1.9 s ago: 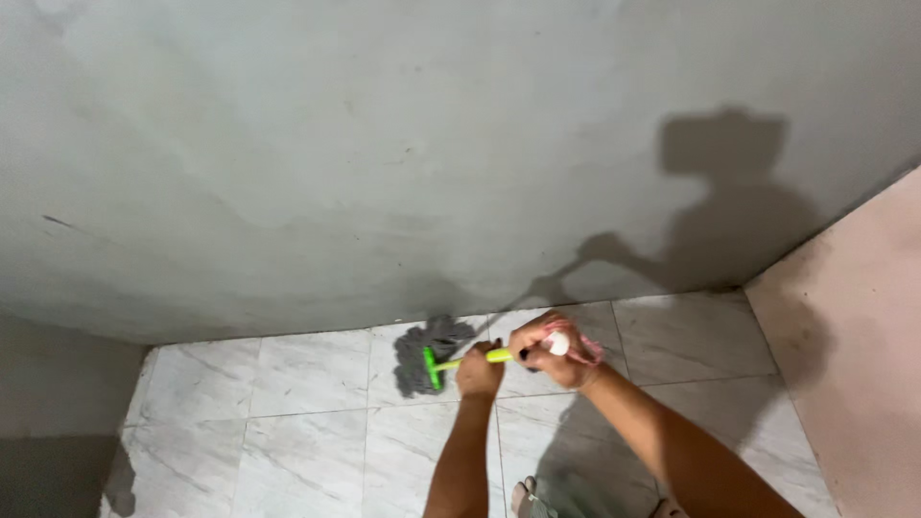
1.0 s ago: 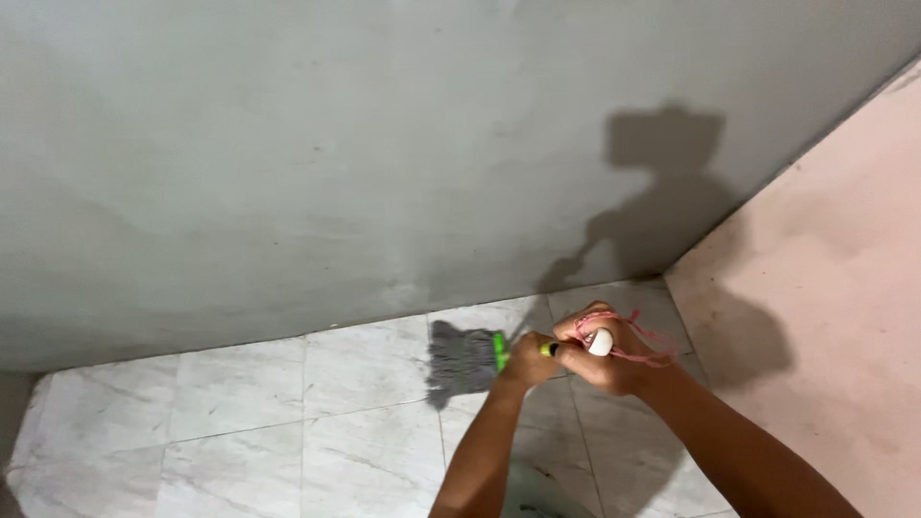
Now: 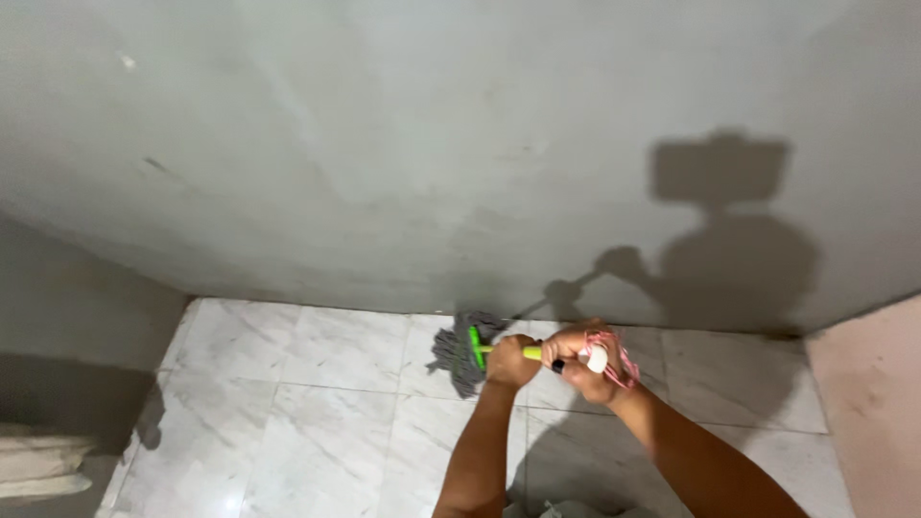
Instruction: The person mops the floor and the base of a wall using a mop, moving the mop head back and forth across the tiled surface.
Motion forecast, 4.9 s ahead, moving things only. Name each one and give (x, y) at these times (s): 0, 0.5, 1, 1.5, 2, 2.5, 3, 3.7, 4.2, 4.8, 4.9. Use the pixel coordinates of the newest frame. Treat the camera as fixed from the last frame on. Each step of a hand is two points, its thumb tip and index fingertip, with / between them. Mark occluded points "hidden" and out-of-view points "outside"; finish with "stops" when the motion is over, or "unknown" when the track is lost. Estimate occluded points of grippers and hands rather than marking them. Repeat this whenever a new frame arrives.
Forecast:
gray string mop with yellow-green handle: (486, 348) (408, 360) (491, 362) (562, 354) (466, 371) (301, 393) (347, 378) (463, 333) (302, 319) (191, 344) (210, 345)
left hand: (542, 346)/(538, 349) (471, 349)/(462, 345) (548, 354)/(546, 355) (642, 352)/(641, 340) (534, 376)/(523, 372) (375, 376)/(369, 389) (420, 369)/(420, 372) (533, 345)/(531, 338) (376, 336)/(373, 328) (279, 345)/(271, 348) (289, 340)/(285, 345)
right hand: (564, 364)/(570, 364) (467, 359)/(478, 362) (550, 355)/(559, 360) (578, 347)/(603, 351) (486, 386)/(503, 388) (345, 413)/(355, 418) (395, 364)/(403, 369) (458, 347)/(455, 320) (298, 319)/(312, 318) (228, 347)/(229, 343) (244, 339)/(244, 340)

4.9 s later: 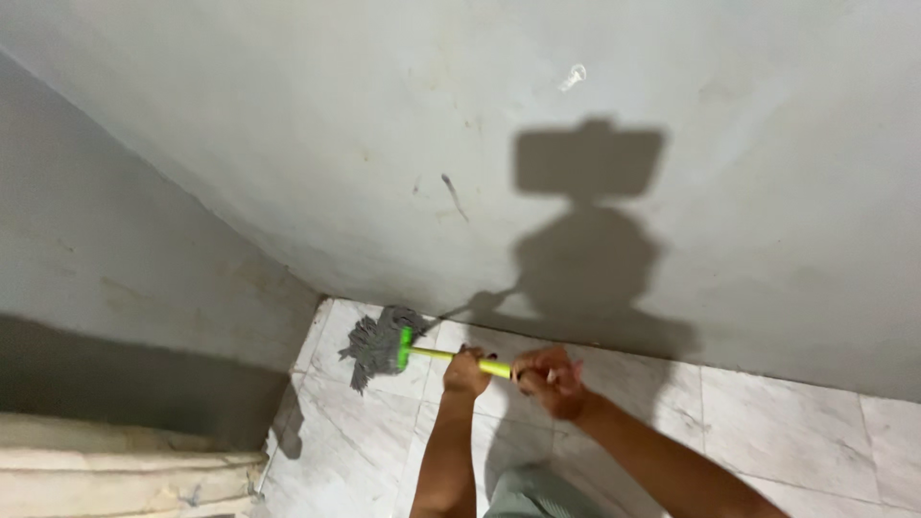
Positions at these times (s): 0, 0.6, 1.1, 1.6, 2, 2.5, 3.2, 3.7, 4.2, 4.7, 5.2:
gray string mop with yellow-green handle: (440, 355) (628, 394) (652, 393) (421, 361) (353, 358) (434, 375) (586, 476) (384, 448) (327, 442) (446, 445) (568, 491)
left hand: (492, 356)/(483, 358) (689, 398)/(686, 397) (664, 399)/(661, 387) (483, 365)/(477, 349) (413, 372)/(408, 355) (501, 368)/(499, 367) (617, 412)/(606, 394) (461, 426)/(455, 422) (398, 430)/(390, 430) (516, 441)/(508, 445) outside
right hand: (524, 373)/(528, 376) (730, 368)/(747, 394) (636, 398)/(659, 398) (493, 385)/(497, 388) (418, 393)/(419, 395) (502, 365)/(504, 379) (568, 438)/(581, 434) (413, 506)/(435, 502) (393, 503)/(401, 501) (548, 481)/(559, 485) outside

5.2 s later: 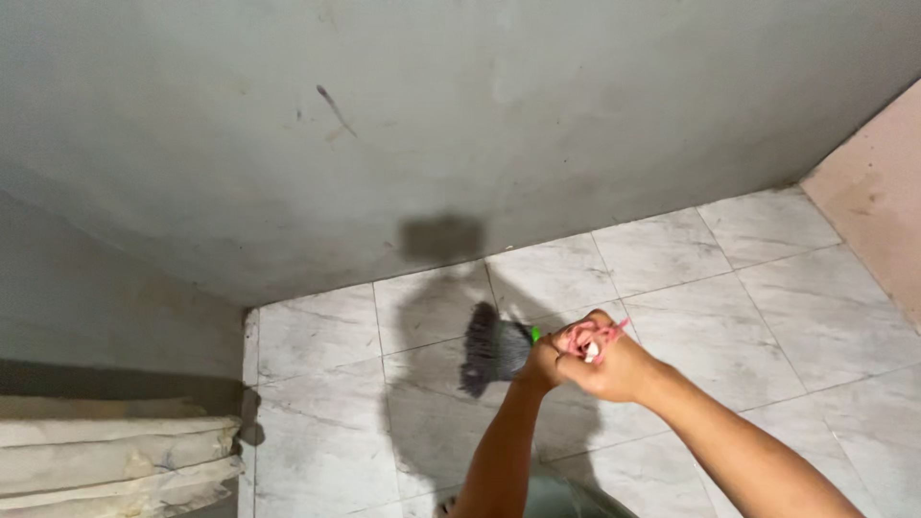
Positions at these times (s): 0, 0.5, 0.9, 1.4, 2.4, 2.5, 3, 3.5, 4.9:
gray string mop with yellow-green handle: (532, 338) (437, 377) (293, 457) (338, 450) (562, 446) (530, 472) outside outside (625, 495)
left hand: (589, 352)/(591, 341) (504, 368)/(498, 362) (370, 418)/(369, 412) (403, 420)/(397, 433) (614, 443)/(606, 445) (596, 438)/(592, 440) (409, 446)/(409, 448) (359, 478)/(358, 478) (677, 492)/(661, 481)
right hand: (565, 366)/(578, 363) (466, 398)/(480, 389) (326, 485)/(347, 469) (412, 464)/(412, 466) (614, 469)/(633, 473) (615, 462)/(636, 467) (371, 506)/(402, 496) (351, 501)/(371, 504) outside

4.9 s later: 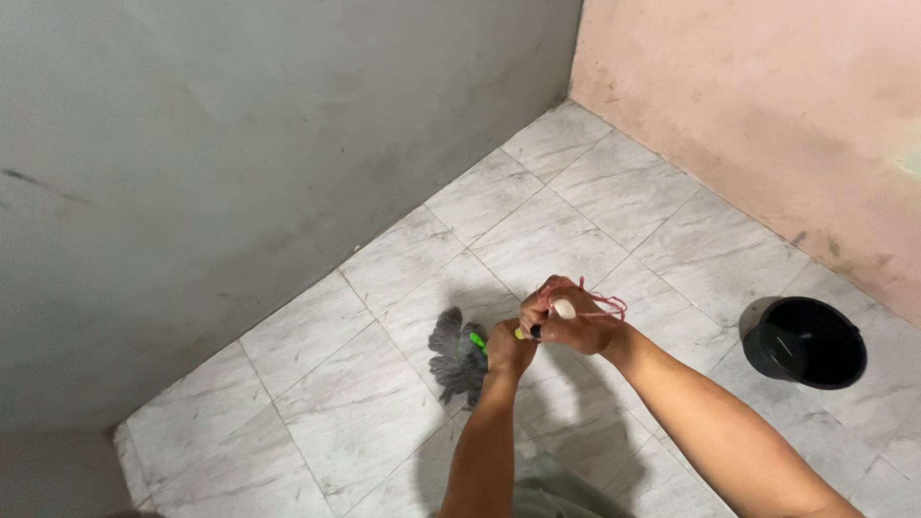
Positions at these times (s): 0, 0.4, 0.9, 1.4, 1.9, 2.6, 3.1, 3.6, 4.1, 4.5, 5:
gray string mop with yellow-green handle: (484, 345) (392, 389) (377, 316) (483, 201) (526, 188) (465, 274) (578, 166) (642, 111) (576, 107) (521, 116) (607, 69)
left hand: (538, 329)/(529, 330) (443, 348)/(440, 353) (419, 297)/(420, 301) (522, 216)/(517, 220) (560, 176)/(558, 185) (495, 264)/(492, 277) (599, 168)/(597, 173) (667, 144)/(660, 147) (605, 131)/(595, 139) (548, 132)/(530, 141) (613, 87)/(609, 103)
right hand: (542, 336)/(556, 321) (464, 328)/(469, 329) (433, 265)/(443, 263) (523, 210)/(519, 198) (575, 134)/(591, 125) (534, 181)/(548, 178) (655, 73)/(673, 67) (707, 115)/(717, 105) (661, 64)/(672, 62) (602, 83)/(602, 86) (682, 15)/(691, 16)

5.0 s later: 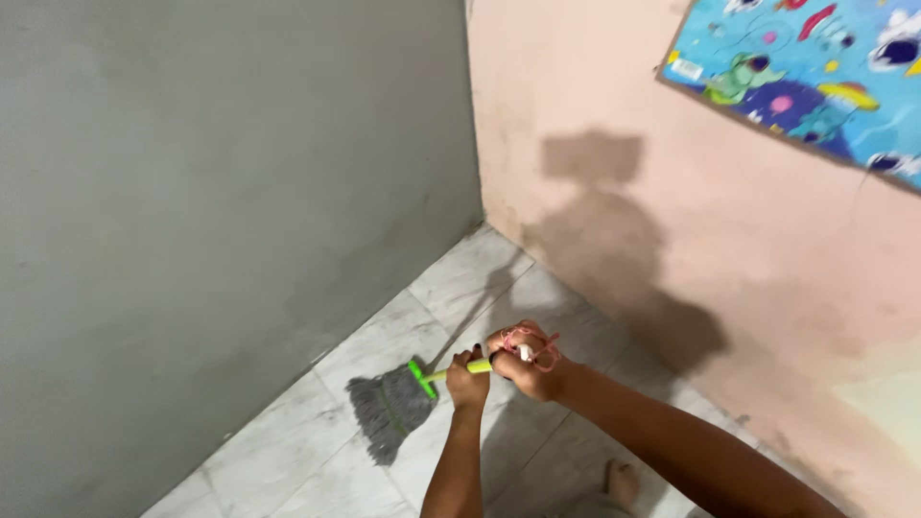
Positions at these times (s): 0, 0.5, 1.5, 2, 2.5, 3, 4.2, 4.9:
gray string mop with yellow-green handle: (440, 376) (582, 280) outside (444, 400) (570, 249) (513, 313) (503, 370) (579, 275)
left hand: (478, 347)/(476, 363) (596, 275)/(588, 273) (405, 463)/(399, 469) (478, 361)/(478, 367) (603, 263)/(600, 256) (544, 308)/(538, 310) (539, 338)/(536, 347) (602, 310)/(598, 298)
right hand: (498, 364)/(506, 372) (588, 281)/(593, 274) (408, 473)/(421, 469) (494, 347)/(512, 340) (579, 277)/(584, 275) (557, 279)/(573, 266) (575, 297)/(586, 305) (594, 309)/(599, 305)

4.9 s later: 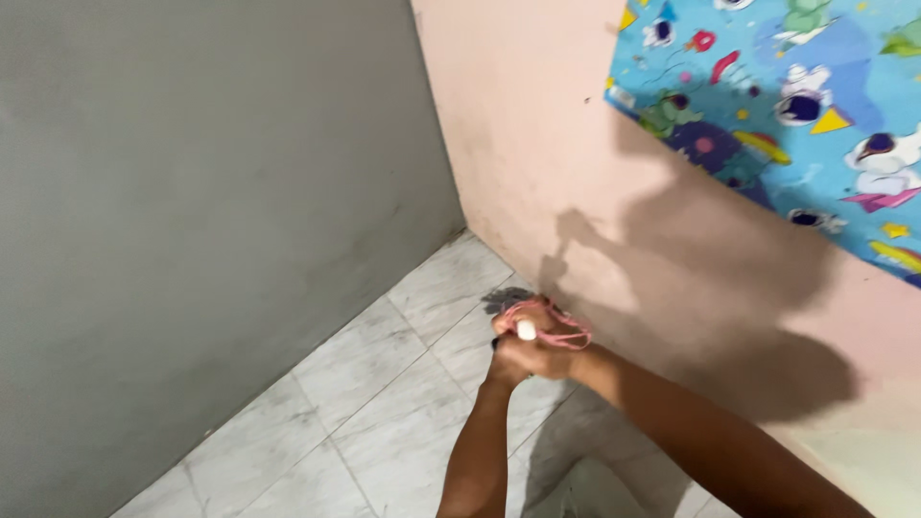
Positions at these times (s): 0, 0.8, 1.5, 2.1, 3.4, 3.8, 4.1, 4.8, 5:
gray string mop with yellow-green handle: (508, 305) outside (436, 386) (464, 328) (341, 363) (440, 257) (423, 253) (250, 393) (251, 404)
left hand: (541, 337)/(539, 323) (339, 486)/(337, 491) (486, 359)/(487, 364) (517, 322)/(515, 318) (411, 330)/(410, 338) (494, 265)/(489, 267) (479, 255)/(473, 255) (319, 373)/(308, 372) (317, 364)/(314, 375)
right hand: (504, 352)/(510, 348) (305, 510)/(316, 512) (487, 366)/(493, 362) (516, 341)/(518, 330) (386, 296)/(399, 307) (479, 262)/(479, 254) (466, 260)/(471, 254) (315, 371)/(315, 376) (301, 366)/(312, 374)

